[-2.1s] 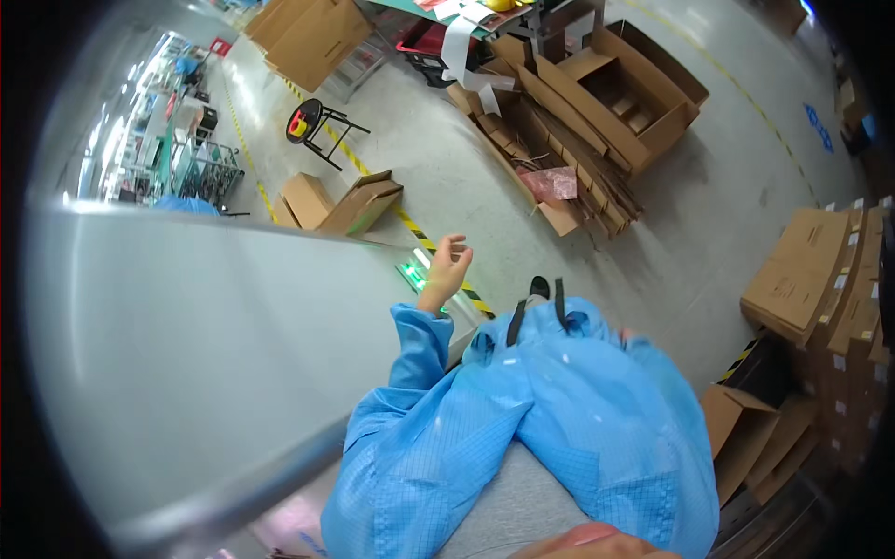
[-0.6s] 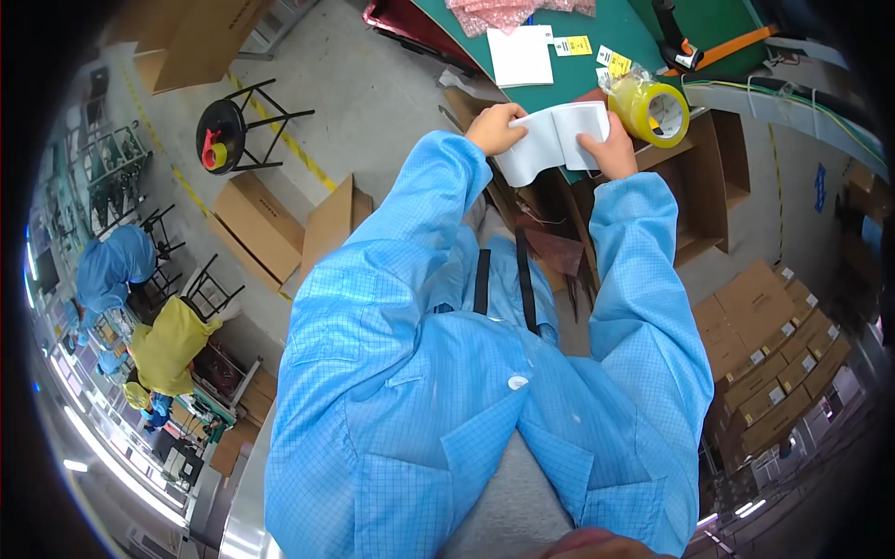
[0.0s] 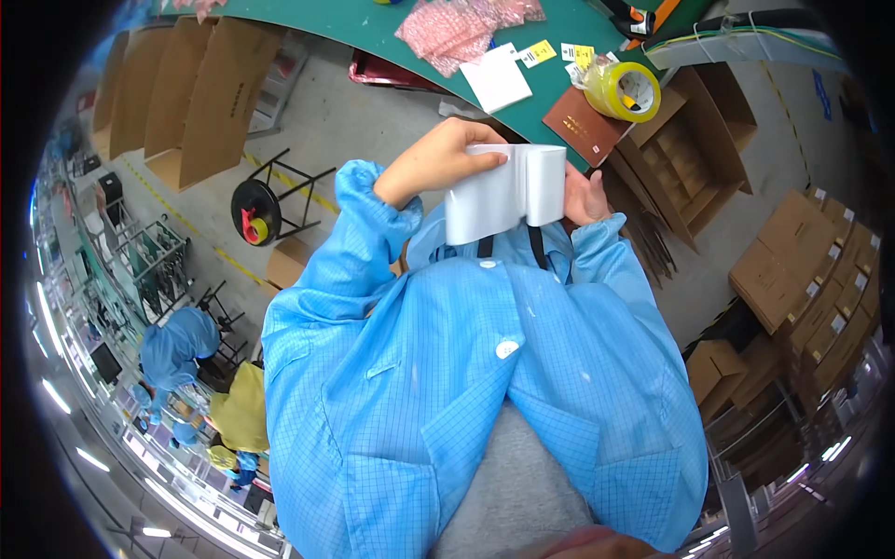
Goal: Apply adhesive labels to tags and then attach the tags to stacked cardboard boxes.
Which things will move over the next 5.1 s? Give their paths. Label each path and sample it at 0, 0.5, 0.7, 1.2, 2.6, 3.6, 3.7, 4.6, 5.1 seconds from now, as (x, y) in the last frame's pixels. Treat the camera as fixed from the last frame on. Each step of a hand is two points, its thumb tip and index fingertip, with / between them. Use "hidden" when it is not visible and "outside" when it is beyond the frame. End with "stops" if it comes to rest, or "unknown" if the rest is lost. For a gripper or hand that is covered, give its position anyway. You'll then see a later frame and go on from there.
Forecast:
white label roll: (544, 183) (578, 150) (585, 152) (591, 157) (589, 125) (590, 133) (589, 133) stops
white backing paper strip: (482, 200) (526, 134) (546, 151) (555, 159) (566, 156) (557, 160) (554, 160) (565, 158) (547, 174)
left hand: (504, 159)/(505, 152) (511, 122)/(509, 107) (558, 130)/(558, 105) (574, 130)/(567, 121) (555, 119)/(549, 122) (553, 126)/(556, 121) (551, 130)/(557, 124) (551, 150)/(558, 141) (533, 172)/(541, 167)
right hand: (596, 173)/(548, 152) (578, 146)/(586, 136) (585, 146)/(600, 140) (599, 151)/(601, 147) (559, 119)/(616, 134) (562, 133)/(617, 134) (562, 134)/(617, 137) (563, 139)/(615, 129) (559, 139)/(613, 127)

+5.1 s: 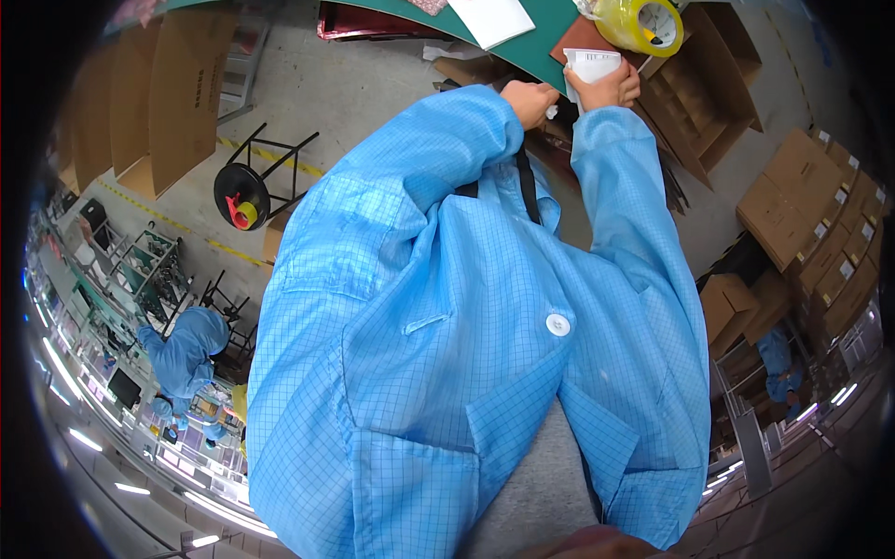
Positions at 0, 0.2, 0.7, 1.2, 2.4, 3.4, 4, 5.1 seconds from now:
white label roll: (593, 66) (589, 63) (561, 31) (577, 45) stops
white backing paper strip: (551, 110) (531, 102) (466, 160) (365, 181) (254, 151) (254, 158) (311, 50) hidden
red and black plastic bin: (366, 24) (366, 24) (366, 24) (366, 24) (366, 24) (372, 6) outside (363, 8)
left hand: (542, 110)/(550, 104) (524, 104)/(529, 92) (435, 206)/(423, 188) (345, 164)/(347, 156) (242, 142)/(240, 116) (260, 161)/(255, 145) (300, 52)/(304, 59) (349, 148)/(345, 153)
right hand: (567, 73)/(625, 60) (564, 77)/(618, 59) (544, 59)/(574, 23) (364, 167)/(346, 173) (251, 149)/(253, 131) (344, 53)/(358, 34) (308, 39)/(314, 32) (347, 88)/(353, 71)

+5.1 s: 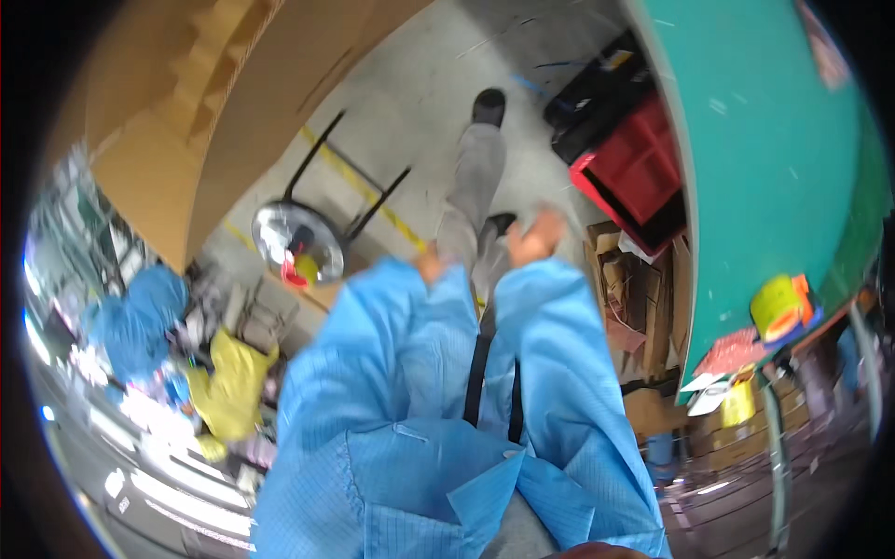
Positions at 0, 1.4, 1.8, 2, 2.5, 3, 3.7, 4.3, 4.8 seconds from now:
left hand: (491, 265)/(475, 252) (718, 398)/(732, 401) (653, 425)/(654, 424) (617, 475)/(620, 473) (642, 466)/(643, 462) (688, 497)/(690, 498) (714, 501)/(716, 500) stops
right hand: (554, 247)/(574, 238) (497, 401)/(498, 396) (577, 420)/(575, 415) (541, 429)/(539, 424) (602, 460)/(601, 459) (637, 463)/(637, 461) (673, 483)/(674, 482) (696, 501)/(697, 499) (694, 504)/(697, 501)

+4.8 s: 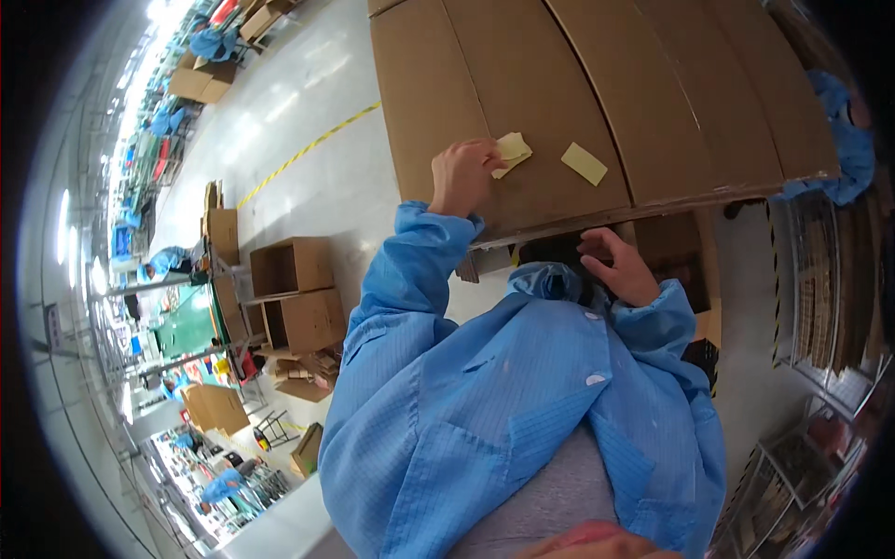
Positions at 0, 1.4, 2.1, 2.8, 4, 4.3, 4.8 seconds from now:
yellow and white printed label: hidden (716, 323) (708, 323) (707, 317) (727, 325) (722, 324) (726, 303)
left hand: (498, 161)/(495, 154) (700, 307)/(705, 307) (701, 310)/(696, 308) (695, 311)/(689, 307) (715, 316)/(709, 306) (713, 314)/(710, 307) (721, 307)/(715, 302)
right hand: (587, 260)/(585, 240) (716, 316)/(714, 315) (710, 311)/(709, 312) (706, 307)/(708, 307) (728, 316)/(725, 313) (723, 316)/(724, 308) (731, 313)/(739, 305)

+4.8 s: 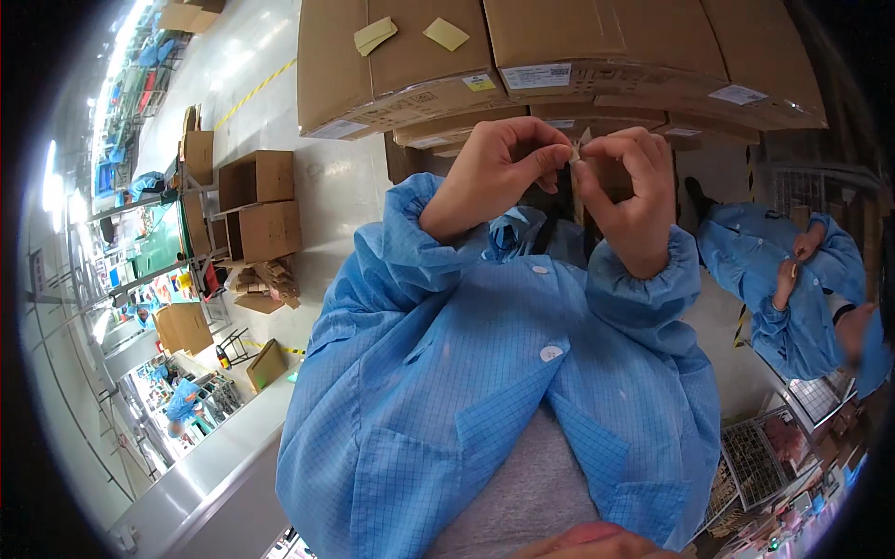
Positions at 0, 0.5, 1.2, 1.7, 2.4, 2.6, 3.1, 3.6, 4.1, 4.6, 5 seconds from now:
yellow and white printed label: (579, 151) (596, 149) (692, 188) (641, 187) (592, 257) (615, 261) (731, 171) (716, 104) (714, 104) (717, 109) (711, 95)
curled yellow label backing: hidden (574, 142) (555, 22) stops
left hand: (566, 151)/(568, 153) (555, 133)/(564, 137) outside (616, 205)/(631, 183) (575, 229)/(575, 216) (599, 233)/(603, 222) (717, 151)/(720, 141) (705, 97)/(704, 89) (700, 110)/(703, 92) (705, 106)/(702, 97) (703, 95)/(697, 91)
right hand: (587, 165)/(599, 155) (615, 170)/(610, 167) (697, 204)/(690, 196) (625, 200)/(622, 188) (602, 254)/(607, 246) (617, 255)/(625, 248) (719, 172)/(729, 174) (700, 110)/(708, 115) (704, 124)/(715, 124) (704, 123)/(713, 124) (698, 101)/(705, 107)

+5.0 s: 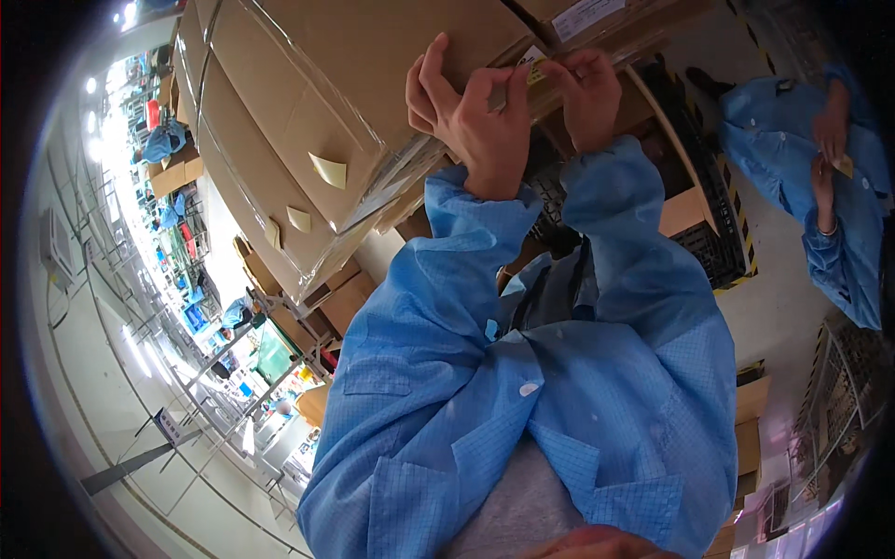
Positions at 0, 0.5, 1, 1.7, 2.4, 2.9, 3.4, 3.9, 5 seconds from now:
stack of yellow-backed labels: (273, 233) (273, 233) (273, 233) (273, 233) (273, 233) (272, 212) (279, 232) (279, 231) (283, 244)
yellow and white printed label: (533, 67) (527, 58) (524, 65) (509, 61) hidden hidden hidden hidden hidden
flat yellow label slip: (299, 219) (299, 219) (299, 219) (299, 219) (299, 219) (299, 219) (306, 215) (332, 134) (280, 236)
left hand: (525, 75)/(510, 80) (525, 73)/(507, 80) (512, 67)/(455, 17) (483, 63)/(454, 27) (310, 240)/(286, 239) (279, 217)/(269, 211) (281, 235)/(276, 230) (285, 233)/(276, 229) (278, 242)/(272, 240)
right hand: (548, 65)/(566, 61) (542, 57)/(563, 64) (536, 56)/(560, 42) (541, 56)/(565, 43) outside (514, 129)/(517, 120) (341, 232)/(315, 214) (345, 142)/(349, 123) (295, 244)/(273, 228)

